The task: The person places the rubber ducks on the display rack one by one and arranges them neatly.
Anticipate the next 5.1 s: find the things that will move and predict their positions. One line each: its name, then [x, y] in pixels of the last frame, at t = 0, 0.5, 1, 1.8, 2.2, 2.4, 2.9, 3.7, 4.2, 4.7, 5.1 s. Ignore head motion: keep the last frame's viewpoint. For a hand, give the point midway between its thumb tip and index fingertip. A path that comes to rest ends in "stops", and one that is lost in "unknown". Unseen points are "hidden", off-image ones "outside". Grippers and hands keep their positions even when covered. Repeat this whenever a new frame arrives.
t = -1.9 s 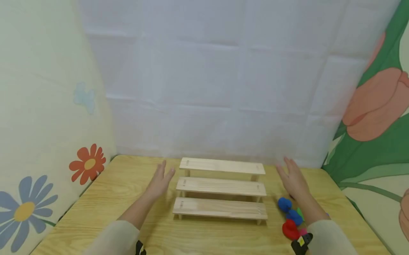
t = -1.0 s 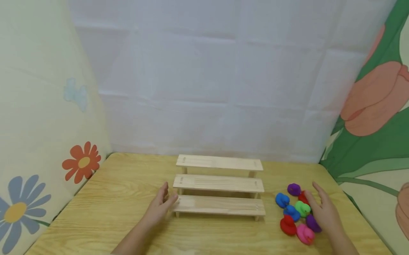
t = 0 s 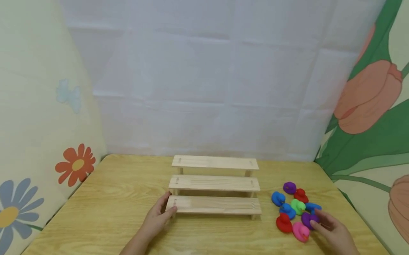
purple rubber duck: [309, 220] [310, 221] [311, 221] [312, 210] [288, 188] [279, 185] [262, 173] [235, 161] [213, 157] [199, 156] [193, 158]
right hand: [297, 211] [295, 215] [293, 217] [296, 206] [274, 186] [264, 180] [248, 169] [221, 157] [200, 154] [185, 154] [179, 155]

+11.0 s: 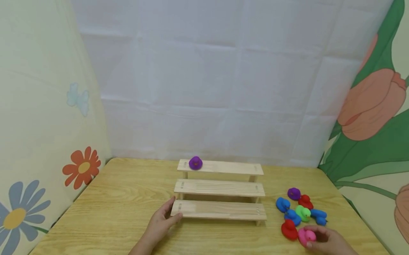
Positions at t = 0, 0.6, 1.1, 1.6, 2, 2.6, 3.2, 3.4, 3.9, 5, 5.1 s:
pink rubber duck: [307, 237] [303, 224] [298, 209] [289, 190] [273, 180] [255, 171] [238, 166] [234, 166] [226, 166] [222, 164] [222, 165]
right hand: [287, 232] [285, 220] [282, 203] [273, 186] [258, 175] [241, 167] [224, 163] [219, 163] [211, 162] [206, 162] [207, 161]

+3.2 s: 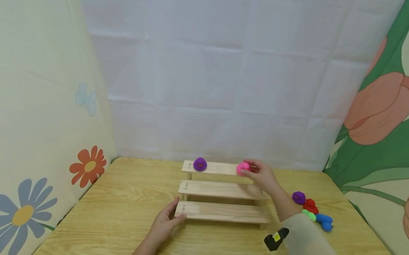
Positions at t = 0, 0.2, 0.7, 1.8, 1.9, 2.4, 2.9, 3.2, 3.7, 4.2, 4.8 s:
pink rubber duck: [243, 169] [239, 168] [230, 168] [226, 166] stops
right hand: [228, 165] [224, 164] [215, 163] [211, 163] [211, 162] [221, 164] [233, 169] [244, 172] [267, 181] [283, 194] [290, 203]

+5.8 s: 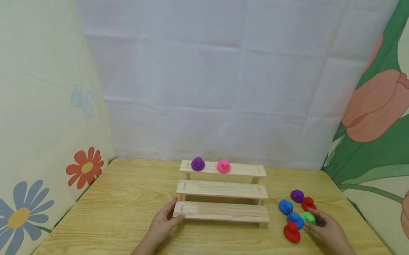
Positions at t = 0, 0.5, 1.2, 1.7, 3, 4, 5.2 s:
green rubber duck: [308, 218] [309, 219] [310, 216] [308, 207] [271, 173] [251, 168] [250, 168]
right hand: [289, 212] [290, 214] [294, 210] [292, 202] [257, 171] [237, 165] [236, 164]

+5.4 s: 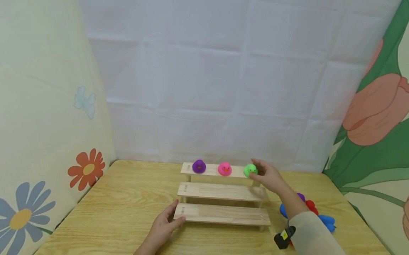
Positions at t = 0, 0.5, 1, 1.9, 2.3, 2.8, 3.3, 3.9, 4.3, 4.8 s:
right hand: [237, 166] [249, 169] [265, 177] [279, 198] [279, 206] [278, 212] [278, 213] [280, 213] [280, 213] [279, 208]

